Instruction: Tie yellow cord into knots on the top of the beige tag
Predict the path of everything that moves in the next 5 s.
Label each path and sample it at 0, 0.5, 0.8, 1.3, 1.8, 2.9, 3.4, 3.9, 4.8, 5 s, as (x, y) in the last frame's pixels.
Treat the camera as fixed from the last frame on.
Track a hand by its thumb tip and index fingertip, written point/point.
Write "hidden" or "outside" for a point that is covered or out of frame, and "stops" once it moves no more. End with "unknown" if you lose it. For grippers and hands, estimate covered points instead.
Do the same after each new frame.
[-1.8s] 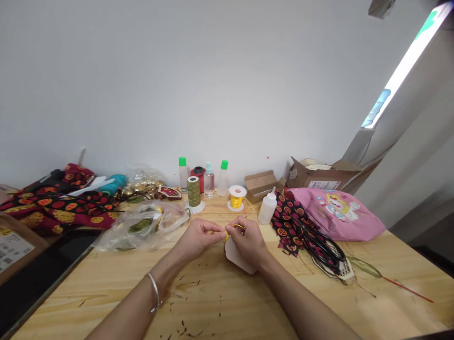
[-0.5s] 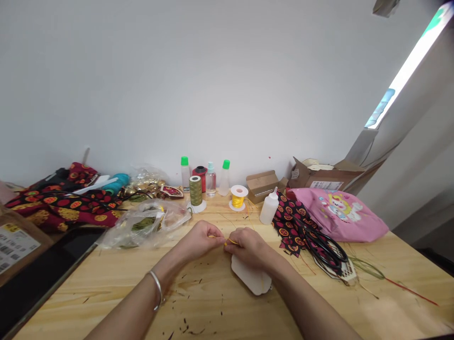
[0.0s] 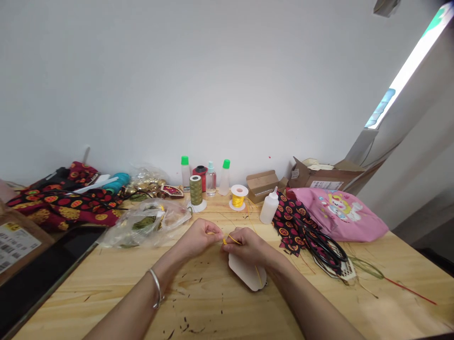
beige wooden tag: (247, 271) (245, 269) (244, 270) (244, 270) (242, 273) (213, 279) (215, 284) stops
left hand: (224, 236)/(224, 241) (224, 231)/(223, 241) (222, 228)/(219, 241) (224, 226)/(221, 238) (224, 227)/(218, 241) (220, 227)/(215, 237) (221, 230)/(217, 238) stops
right hand: (225, 246)/(238, 255) (226, 243)/(223, 251) (225, 239)/(223, 250) (230, 234)/(227, 249) (230, 232)/(222, 250) (216, 251)/(215, 247) (223, 237)/(224, 249) stops

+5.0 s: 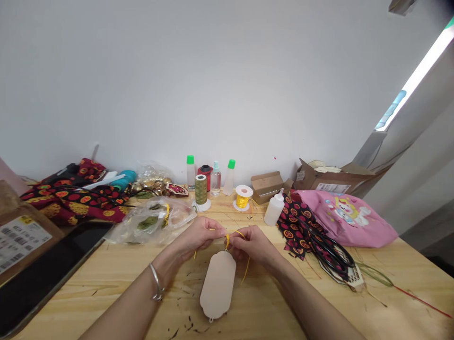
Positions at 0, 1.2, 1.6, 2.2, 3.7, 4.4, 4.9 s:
beige wooden tag: (219, 284) (223, 272) (223, 272) (223, 274) (224, 275) (225, 272) (228, 277)
yellow cord piece: (228, 238) (230, 231) (229, 233) (230, 234) (229, 235) (230, 228) (234, 232)
right hand: (229, 240)/(229, 249) (230, 235)/(232, 243) (232, 236)/(231, 242) (233, 233)/(236, 241) (232, 232)/(238, 239) (243, 219)/(245, 230) (242, 227)/(234, 220)

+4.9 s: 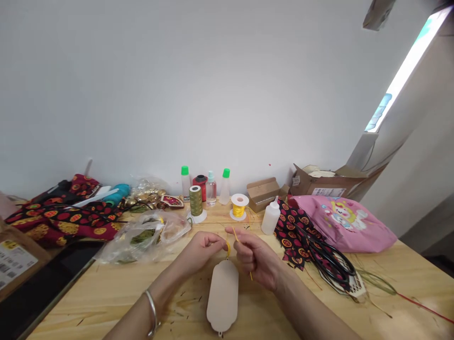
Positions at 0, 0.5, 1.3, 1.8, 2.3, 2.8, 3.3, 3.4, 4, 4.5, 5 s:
beige wooden tag: (223, 296) (226, 293) (227, 289) (226, 290) (226, 292) (226, 292) (227, 289) (227, 289) (228, 288) (227, 285) (227, 283)
left hand: (228, 241)/(227, 255) (227, 241)/(221, 257) (225, 240)/(227, 246) (225, 240)/(226, 239) (227, 244)/(224, 234) (228, 242)/(227, 236) (229, 239)/(232, 246) (229, 239)/(231, 247) (227, 242)/(229, 245) (227, 239)/(233, 239) (229, 241)/(232, 236)
right hand: (236, 240)/(228, 232) (228, 245)/(224, 242) (230, 244)/(226, 246) (231, 239)/(228, 246) (231, 240)/(226, 247) (232, 238)/(232, 242) (246, 224)/(244, 227) (246, 224)/(246, 225) (239, 237)/(236, 234) (236, 237)/(233, 240) (238, 234)/(234, 237)

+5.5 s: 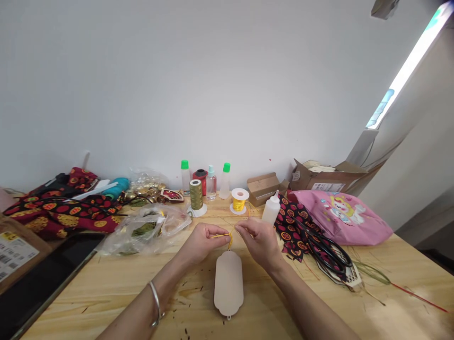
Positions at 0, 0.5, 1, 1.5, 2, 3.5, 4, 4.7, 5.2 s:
beige wooden tag: (228, 283) (228, 279) (228, 277) (228, 282) (230, 282) (226, 265) (225, 262) (229, 265) (230, 267)
yellow cord piece: (230, 238) (229, 237) (229, 233) (229, 235) (229, 235) (221, 232) stops
left hand: (231, 237)/(232, 240) (230, 233)/(233, 237) (226, 230)/(230, 232) (228, 233)/(231, 236) (229, 234)/(231, 236) (224, 234)/(223, 242) (223, 227)/(222, 237) (225, 230)/(227, 232) (223, 230)/(223, 229)
right hand: (239, 227)/(236, 231) (240, 226)/(236, 231) (240, 226)/(237, 231) (240, 226)/(237, 231) (239, 227)/(235, 230) (218, 242)/(214, 230) (228, 234)/(224, 230) (225, 234)/(223, 229) (222, 232)/(222, 233)

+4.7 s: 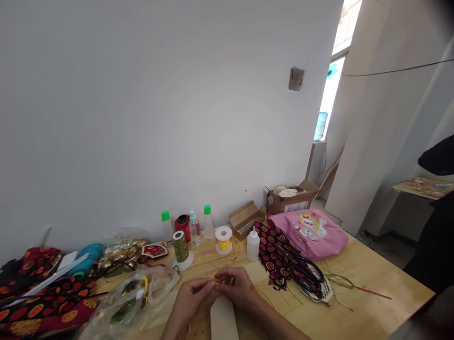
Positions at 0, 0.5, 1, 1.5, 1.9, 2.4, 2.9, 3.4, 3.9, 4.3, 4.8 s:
beige wooden tag: (224, 321) (225, 323) (225, 324) (225, 327) (225, 330) (226, 331) (225, 332) (225, 335) (225, 335) (226, 333) (227, 329)
left hand: (215, 282)/(218, 282) (214, 282)/(214, 279) (214, 280)/(214, 275) (213, 279)/(212, 268) (215, 281)/(213, 275) (218, 282)/(219, 283) (222, 288)/(222, 289) (219, 286)/(221, 287) (216, 286)/(221, 285) (217, 285)/(219, 288) (221, 282)/(227, 278)
right hand: (215, 286)/(213, 280) (213, 285)/(213, 284) (216, 280)/(218, 282) (219, 283)/(213, 279) (221, 283)/(217, 283) (227, 272)/(229, 274) (233, 280)/(233, 279) (221, 282)/(216, 287) (221, 280)/(218, 283) (223, 275)/(223, 281) (224, 273)/(224, 280)

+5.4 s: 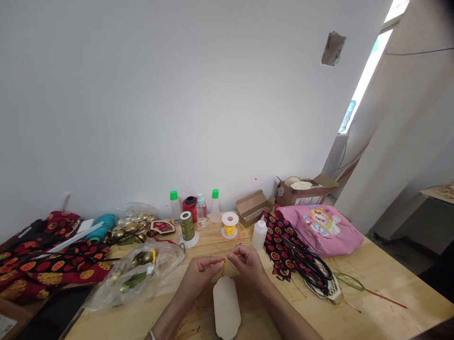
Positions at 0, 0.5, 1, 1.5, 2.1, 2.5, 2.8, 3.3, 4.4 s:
left hand: (223, 264)/(226, 260) (226, 267)/(227, 269) (223, 263)/(226, 266) (218, 259)/(221, 269) (218, 257)/(219, 268) (222, 270)/(224, 257) (224, 270)/(224, 252) (219, 268)/(220, 256) (222, 264)/(216, 261)
right hand: (229, 254)/(231, 262) (230, 253)/(233, 261) (235, 248)/(239, 257) (229, 264)/(225, 266) (229, 266)/(226, 273) (228, 263)/(226, 269) (226, 265)/(224, 270) (222, 260)/(217, 262) (220, 258)/(219, 268)

